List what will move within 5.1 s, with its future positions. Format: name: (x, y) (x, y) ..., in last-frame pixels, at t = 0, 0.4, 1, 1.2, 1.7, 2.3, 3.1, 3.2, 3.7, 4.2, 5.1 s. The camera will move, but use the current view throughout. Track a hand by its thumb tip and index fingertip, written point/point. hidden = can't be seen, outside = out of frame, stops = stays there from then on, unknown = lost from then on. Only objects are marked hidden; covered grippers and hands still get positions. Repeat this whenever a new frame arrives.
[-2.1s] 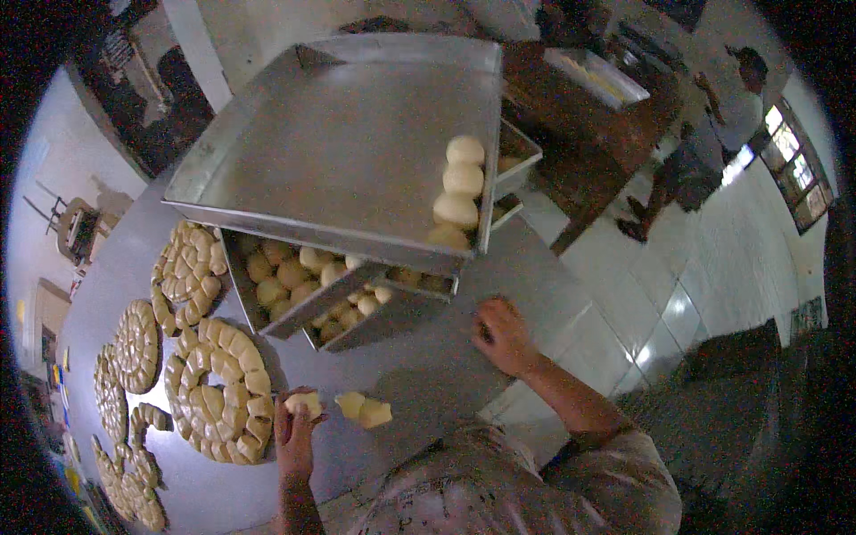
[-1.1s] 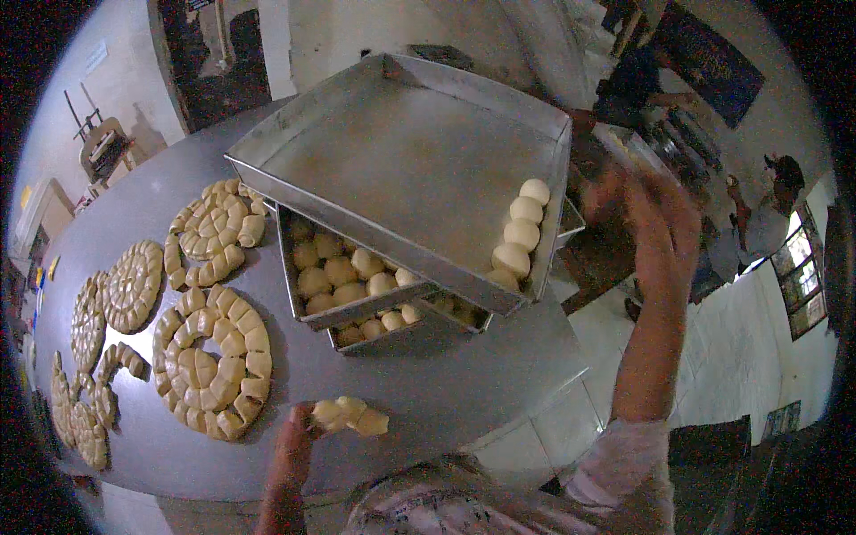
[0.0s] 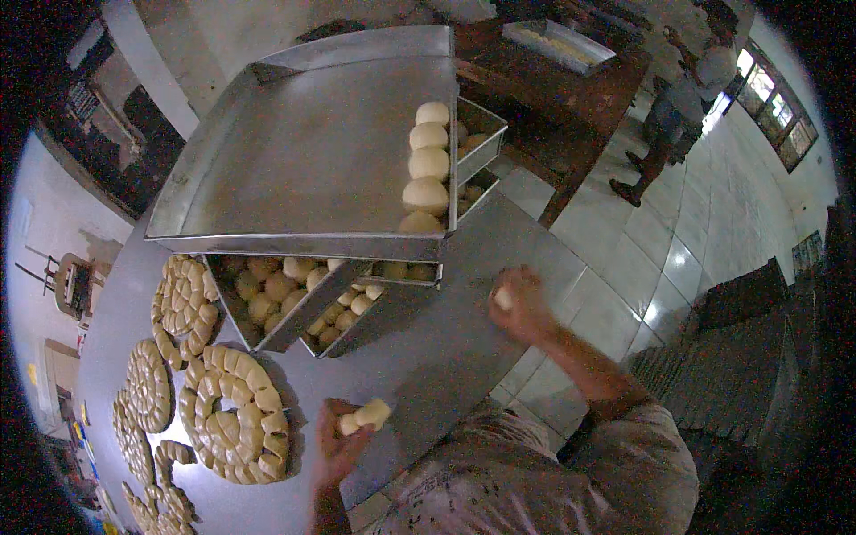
dough ball: (503, 297) (486, 226) (435, 70) (437, 95) stops
dough ball: hidden hidden hidden hidden (495, 348) (485, 238) (446, 38) (444, 80) hidden hidden (426, 83)
dough piece: (365, 417) (379, 388) (373, 402) (343, 415) (311, 442) (355, 410) (369, 412) (355, 420) (415, 397) (469, 372) (463, 152)
dough piece: (174, 453) (174, 453) (174, 453) (174, 453) (174, 453) (174, 453) (174, 453) (174, 453) (174, 453) (165, 449) (202, 462)
left hand: (376, 423)/(361, 404) (388, 389)/(372, 382) (376, 418)/(357, 399) (353, 432)/(331, 412) (323, 444)/(312, 433) (370, 425)/(350, 410) (378, 408)/(365, 409) (369, 412)/(355, 411) (339, 444)/(366, 417) (177, 432)/(172, 450) (196, 459)/(182, 453)
right hand: (482, 293)/(489, 274) (501, 268)/(502, 247) (436, 68)/(425, 50) (438, 41)/(438, 32) (480, 363)/(468, 340) (473, 270)/(479, 262) (441, 38)/(433, 22) (436, 56)/(429, 46) (387, 418)/(368, 403) (447, 374)/(450, 347) (471, 315)/(472, 302)

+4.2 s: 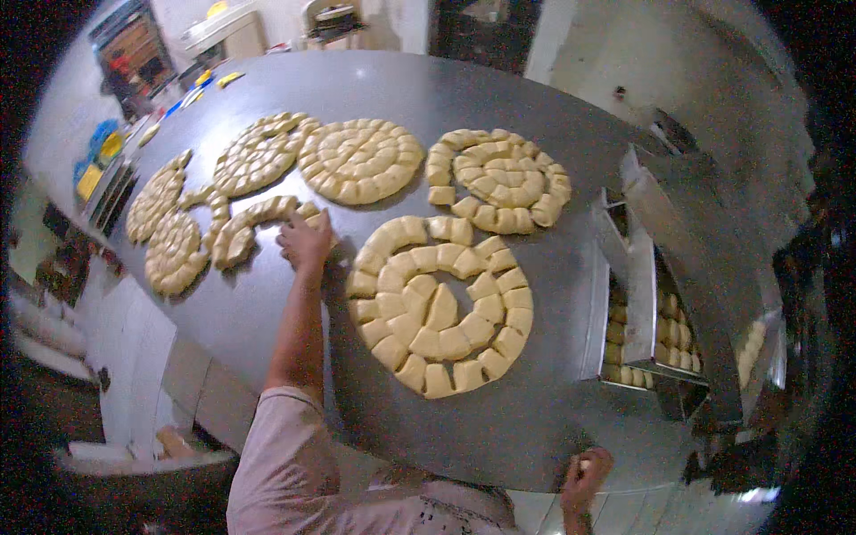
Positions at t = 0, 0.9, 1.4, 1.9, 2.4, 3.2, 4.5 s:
dough piece: (584, 465) (727, 366) (777, 302) (776, 327) stops
dough piece: (294, 210) (338, 281) (523, 413) (583, 446) (482, 431) (537, 430) (583, 440)
left hand: (323, 217)/(290, 216) (331, 268)/(322, 244) (505, 414)/(497, 383) (565, 459)/(547, 410) (479, 429)/(470, 410) (526, 428)/(523, 417) (564, 441)/(564, 424)
right hand: (580, 454)/(598, 442) (624, 438)/(634, 433) (784, 305)/(790, 293) (716, 428)/(718, 403) (627, 423)/(640, 415) (639, 425)/(647, 422) (765, 405)/(756, 396)

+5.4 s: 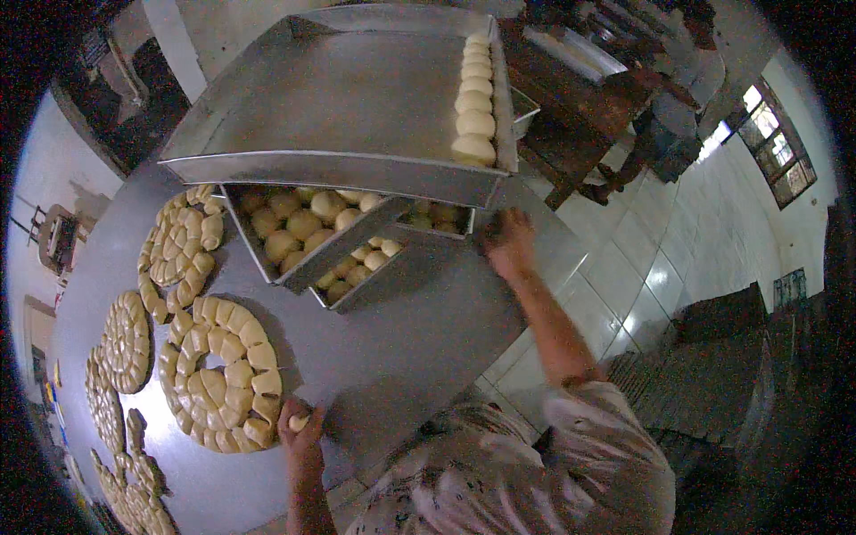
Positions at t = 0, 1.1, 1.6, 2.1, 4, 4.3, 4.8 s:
dough piece: (298, 423) (337, 349) (346, 348) hidden (411, 168) stops
left hand: (322, 412)/(307, 410) (342, 390)/(334, 394) (325, 387)/(333, 378) (328, 423)/(349, 408) (384, 330)/(363, 316) (299, 368)/(296, 362) (155, 475)/(160, 488)
right hand: (484, 246)/(492, 237) outside outside (470, 313)/(464, 290) (425, 76)/(408, 86) (421, 222)/(397, 194) (370, 373)/(347, 339)

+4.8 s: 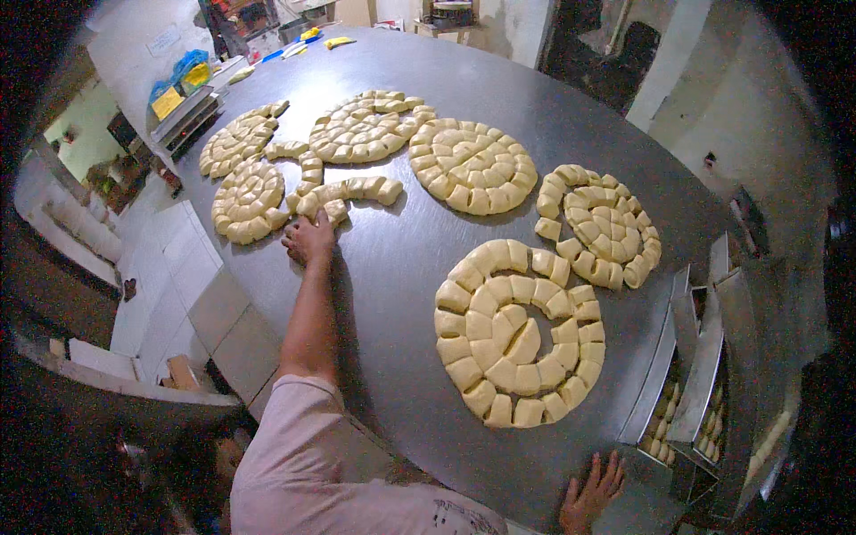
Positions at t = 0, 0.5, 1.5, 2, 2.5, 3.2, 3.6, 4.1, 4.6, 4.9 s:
dough ball: hidden hidden (614, 504) hidden hidden (745, 472) stops
dough ball: hidden hidden hidden hidden hidden hidden hidden hidden (636, 511) (667, 513)
dough piece: hidden (316, 249) (532, 444) (451, 414) (519, 425) (580, 468) (579, 519) (510, 439) (538, 445) (538, 450)
scored dough strip: (328, 197) (324, 219) (600, 471) stops
left hand: (322, 210)/(302, 213) (306, 220)/(313, 205) (552, 476)/(560, 451) (478, 449)/(484, 416) (543, 465)/(563, 436) (611, 503)/(627, 479) (592, 530)/(616, 513) (547, 473)/(544, 466) (576, 486)/(587, 464) (586, 483)/(582, 478)
right hand: (574, 479)/(601, 454) (583, 481)/(601, 463) (624, 502)/(640, 493) (625, 491)/(636, 491) (638, 507)/(650, 503) (773, 469)/(776, 454) outside/(655, 530) (635, 488)/(647, 484) (646, 502)/(655, 501) (641, 498)/(651, 491)

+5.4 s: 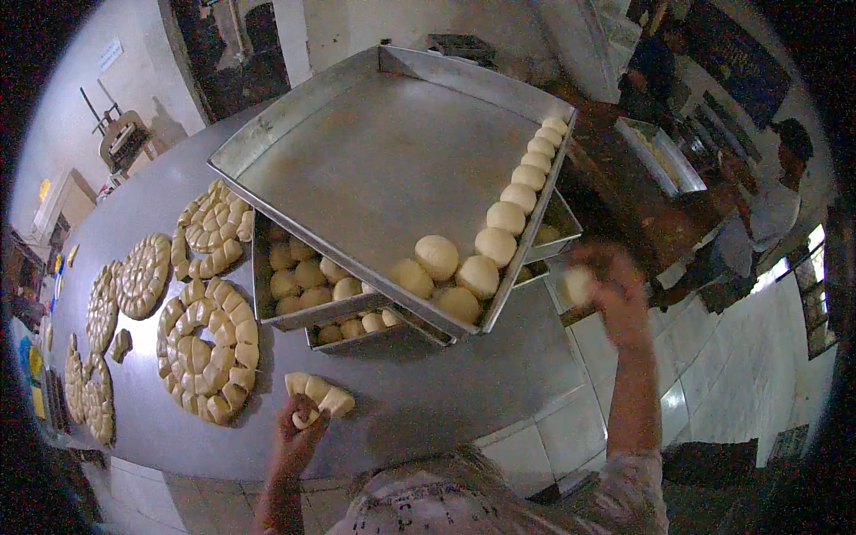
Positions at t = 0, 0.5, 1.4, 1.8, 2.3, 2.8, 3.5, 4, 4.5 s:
dough ball: (579, 285) (464, 226) stops
dough piece: (305, 417) (369, 407) (467, 382) (502, 370) (497, 202) (479, 200) stops
scored dough strip: (322, 393) (322, 393) (335, 397) (349, 411) (342, 402) (339, 431) (316, 414) (352, 403) (375, 398)
left hand: (332, 417)/(318, 409) (344, 430)/(351, 412) (340, 413)/(329, 380) (357, 423)/(346, 402) (349, 408)/(333, 391) (324, 432)/(317, 415) (312, 417)/(306, 397) (350, 412)/(345, 393) (366, 407)/(360, 388)
right hand: (588, 279)/(585, 250) (389, 427)/(370, 386) (458, 366)/(471, 355) (499, 369)/(506, 354) (535, 148)/(530, 138) (406, 435)/(400, 416) (472, 342)/(483, 331) (504, 355)/(510, 335) (516, 342)/(524, 319)

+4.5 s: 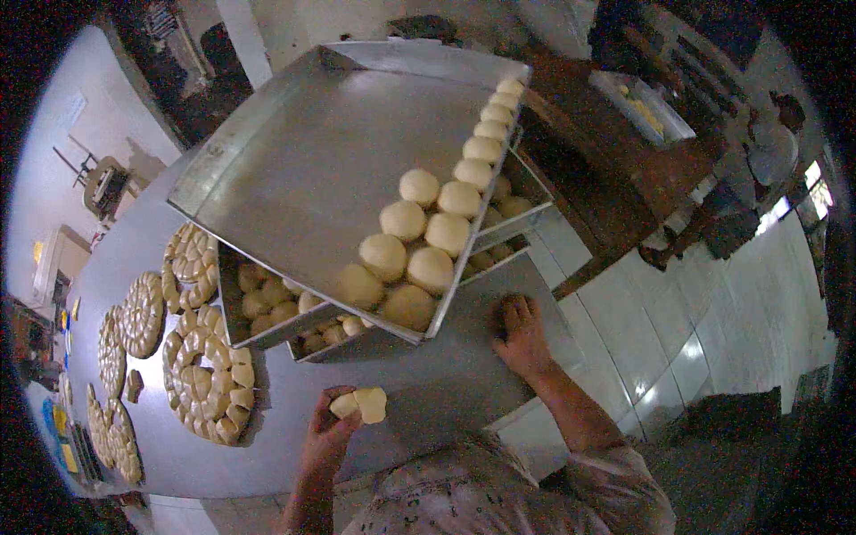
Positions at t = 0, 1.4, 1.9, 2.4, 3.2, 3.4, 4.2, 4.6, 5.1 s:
dough ball: hidden hidden (514, 333) (500, 290) (444, 143) stops
scored dough strip: (361, 404) (297, 428) (331, 402) (333, 411) (295, 435) hidden hidden hidden (565, 183)
left hand: (357, 413)/(348, 395) (310, 429)/(295, 426) (344, 416)/(333, 399) (354, 403)/(341, 406) (281, 431)/(294, 426) (302, 442)/(353, 443) (325, 416)/(324, 408) (343, 391)/(338, 380) (350, 393)/(342, 381)
right hand: (504, 323)/(509, 298) (448, 359)/(462, 338) (496, 331)/(503, 319) (503, 325)/(510, 305) (383, 365)/(366, 332) (363, 456)/(345, 434) (464, 335)/(477, 320) (491, 338)/(499, 321) (584, 181)/(576, 154)

